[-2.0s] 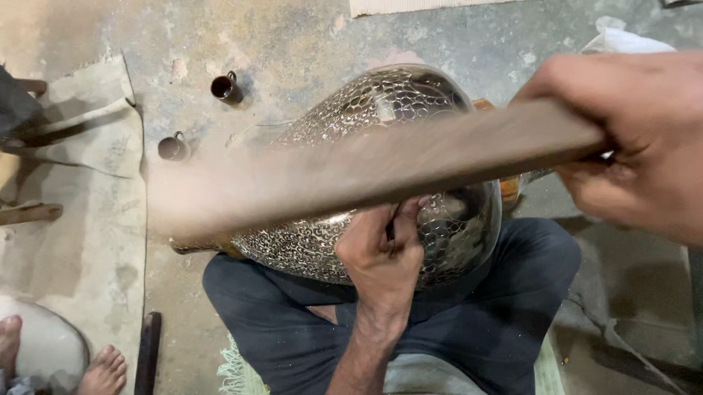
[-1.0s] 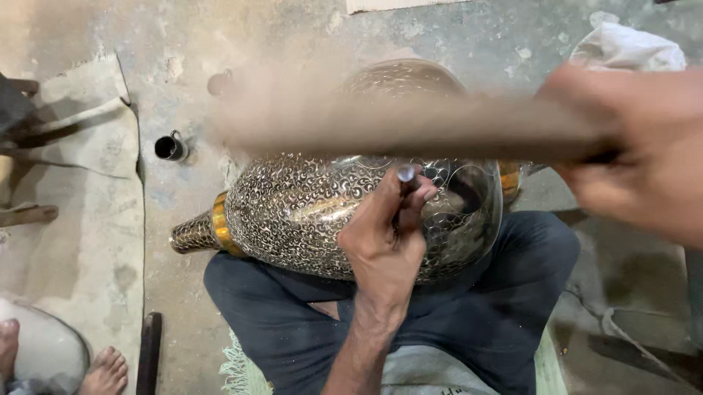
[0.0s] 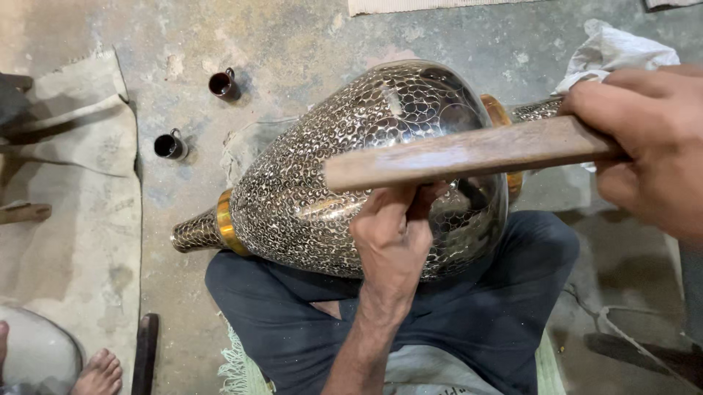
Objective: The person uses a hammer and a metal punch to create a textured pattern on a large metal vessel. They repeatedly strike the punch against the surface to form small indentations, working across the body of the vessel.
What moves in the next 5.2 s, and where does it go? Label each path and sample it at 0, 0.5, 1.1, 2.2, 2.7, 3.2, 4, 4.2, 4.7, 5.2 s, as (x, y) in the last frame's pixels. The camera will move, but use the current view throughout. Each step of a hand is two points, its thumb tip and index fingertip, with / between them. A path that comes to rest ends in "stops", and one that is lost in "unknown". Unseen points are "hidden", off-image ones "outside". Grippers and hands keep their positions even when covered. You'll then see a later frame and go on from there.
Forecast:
wooden mallet stick: (478, 151) (494, 113) (442, 147) (464, 126) (421, 165) (420, 158) (441, 173) (424, 183) (456, 175) (467, 79)
metal punch: (406, 179) (406, 176) (395, 209) (409, 195) hidden hidden hidden hidden hidden (412, 183)
left hand: (424, 188)/(430, 178) (422, 180)/(412, 151) (422, 185)/(412, 177) (425, 190)/(413, 163) (412, 194)/(409, 184) (400, 212)/(399, 214) (401, 206)/(408, 213) (402, 208)/(408, 212) (408, 209)/(417, 185) (420, 188)/(414, 155)
right hand: (601, 161)/(564, 117) (618, 138)/(592, 102) (576, 144)/(533, 104) (575, 155)/(564, 120) (557, 166)/(523, 117) (575, 173)/(535, 130) (570, 170)/(543, 123) (573, 167)/(536, 125) (589, 165)/(552, 127) (574, 138)/(559, 97)

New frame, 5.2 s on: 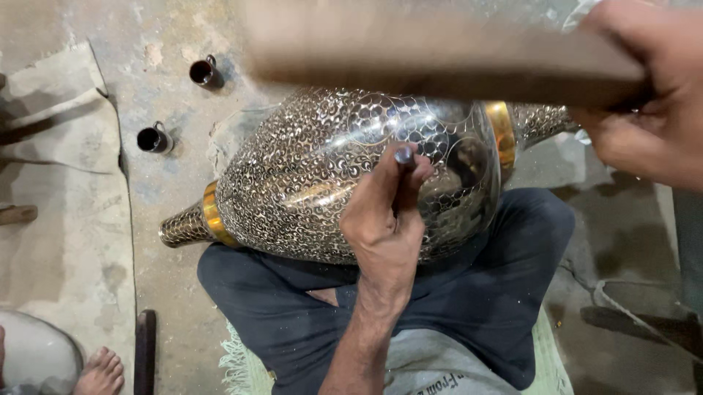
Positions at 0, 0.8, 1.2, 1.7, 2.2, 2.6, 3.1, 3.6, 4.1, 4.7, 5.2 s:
wooden mallet stick: (456, 55) (587, 116) (534, 221) (539, 215) (642, 238) (642, 256) (542, 211) (625, 237) (543, 196) (563, 205) (530, 212)
metal punch: (403, 166) (356, 109) (485, 172) (497, 198) (499, 196) (498, 200) (483, 203) (493, 207) (506, 195) (507, 195) (504, 217)
left hand: (412, 170)/(404, 137) (377, 136)/(378, 92) (471, 189)/(491, 179) (469, 203)/(504, 191) (475, 204)/(505, 191) (479, 208)/(500, 197) (475, 208)/(498, 200) (469, 210)/(481, 201) (478, 202)/(512, 188) (484, 204)/(503, 198) (484, 213)/(499, 208)
right hand: (568, 111)/(551, 68) (572, 236)/(586, 201) (523, 286)/(531, 259) (535, 277)/(549, 250) (535, 254)/(553, 246) (532, 242)/(553, 241) (527, 244)/(548, 241) (544, 250)/(561, 244) (532, 252)/(549, 230) (527, 259)/(546, 257) (507, 264)/(528, 253)

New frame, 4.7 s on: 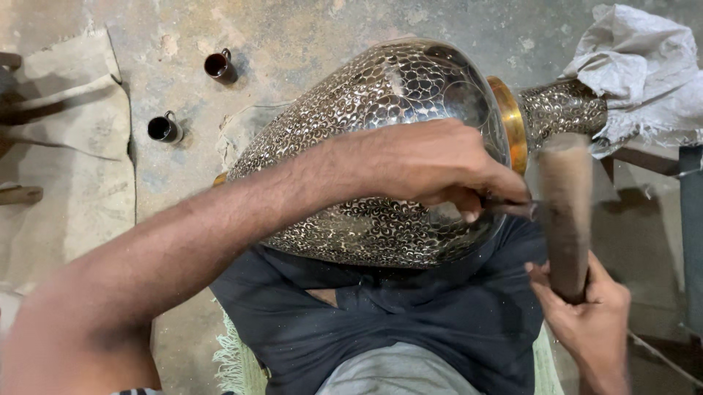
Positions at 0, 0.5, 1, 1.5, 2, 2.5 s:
wooden mallet stick: (567, 222) (534, 226) (624, 284) (619, 289) (606, 278) (600, 282)
metal punch: (512, 208) (508, 231) (508, 231) (507, 236) (504, 240) (500, 239)
left hand: (488, 216)/(507, 211) (487, 225)/(503, 221) (485, 228)/(504, 222) (482, 236)/(501, 228) (484, 240)/(502, 236) (484, 239)/(500, 236)
right hand: (528, 273)/(546, 272) (507, 276)/(529, 267) (518, 276)/(534, 284) (520, 274)/(535, 288) (525, 275)/(540, 288) (529, 274)/(545, 280)

